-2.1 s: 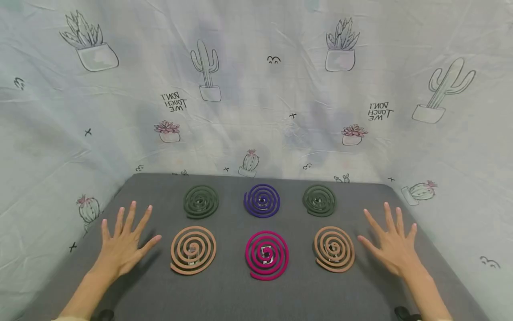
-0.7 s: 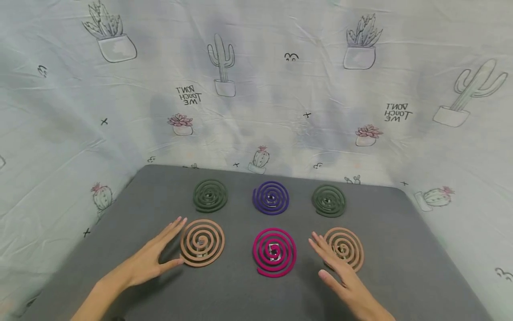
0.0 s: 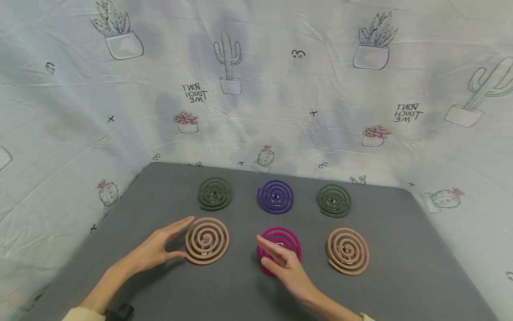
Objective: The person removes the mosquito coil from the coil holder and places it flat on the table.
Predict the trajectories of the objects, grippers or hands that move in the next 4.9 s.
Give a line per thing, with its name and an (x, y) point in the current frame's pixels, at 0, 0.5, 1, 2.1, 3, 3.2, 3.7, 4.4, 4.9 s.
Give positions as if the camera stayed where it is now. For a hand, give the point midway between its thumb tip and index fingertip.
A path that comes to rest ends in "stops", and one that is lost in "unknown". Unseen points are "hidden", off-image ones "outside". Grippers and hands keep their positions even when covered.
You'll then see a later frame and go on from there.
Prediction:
tan spiral mosquito coil: (207, 241) (207, 241) (207, 241) (202, 241) (197, 242) (196, 243) (194, 240) (203, 242) (214, 246)
left hand: (186, 239) (187, 241) (186, 241) (184, 239) (179, 239) (177, 239) (175, 238) (184, 241) (195, 244)
right hand: (257, 250) (230, 248) (221, 243) (215, 245) (209, 247) (208, 246) (206, 243) (216, 246) (227, 250)

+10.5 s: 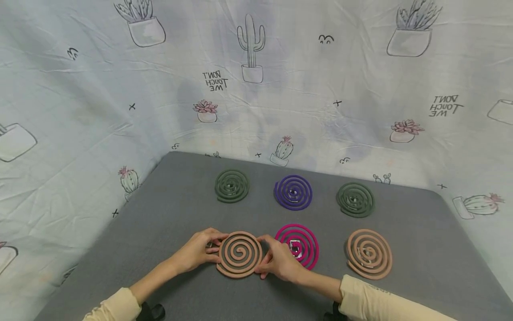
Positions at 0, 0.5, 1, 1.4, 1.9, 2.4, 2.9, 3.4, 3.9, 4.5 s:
left hand: (223, 250) (223, 251) (223, 251) (221, 250) (234, 246) (260, 247) (276, 249) (277, 245) stops
right hand: (252, 257) (252, 257) (252, 257) (255, 251) (269, 240) (299, 247) (321, 254) (322, 251) (314, 249) (311, 254)

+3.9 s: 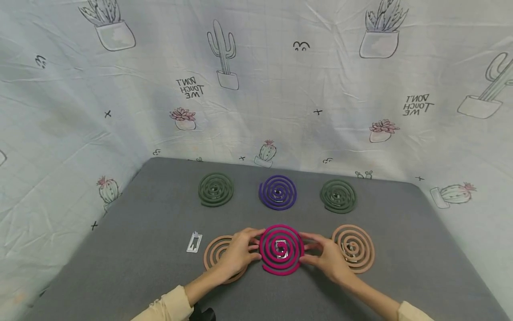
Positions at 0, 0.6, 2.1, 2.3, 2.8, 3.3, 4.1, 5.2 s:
magenta spiral mosquito coil: (281, 250) (281, 251) (280, 247) (280, 247) (287, 247) (301, 251) (312, 280) (311, 282)
left hand: (261, 246) (262, 245) (262, 243) (262, 243) (269, 243) (281, 248) (291, 278) (290, 279)
right hand: (297, 249) (295, 254) (295, 252) (296, 251) (303, 252) (318, 255) (334, 287) (332, 289)

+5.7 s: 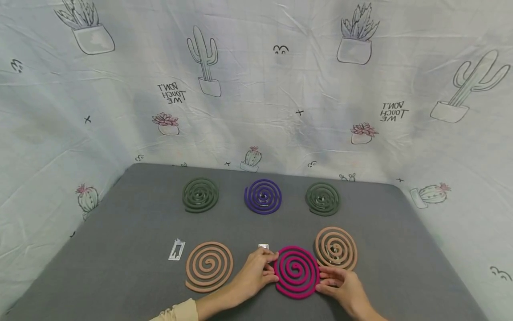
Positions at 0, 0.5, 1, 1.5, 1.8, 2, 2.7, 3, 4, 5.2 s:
tan spiral mosquito coil: (336, 249) (336, 249) (336, 249) (336, 249) (336, 249) (336, 249) (336, 249) (336, 249) (340, 250) (347, 247)
left hand: (277, 270) (276, 268) (275, 268) (275, 269) (275, 269) (275, 269) (284, 260) (304, 249) (320, 244) (328, 243)
right hand: (316, 281) (314, 280) (312, 280) (312, 280) (313, 280) (313, 279) (336, 262) (355, 254) (356, 254) (363, 251)

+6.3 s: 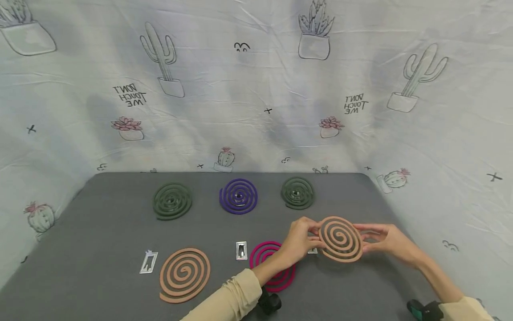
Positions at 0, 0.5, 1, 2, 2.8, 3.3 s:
tan spiral mosquito coil: (340, 239) (349, 241) (350, 244) (347, 249) stops
left hand: (324, 238) (332, 241) (335, 245) (330, 254) stops
right hand: (359, 239) (367, 240) (367, 244) (362, 248) stops

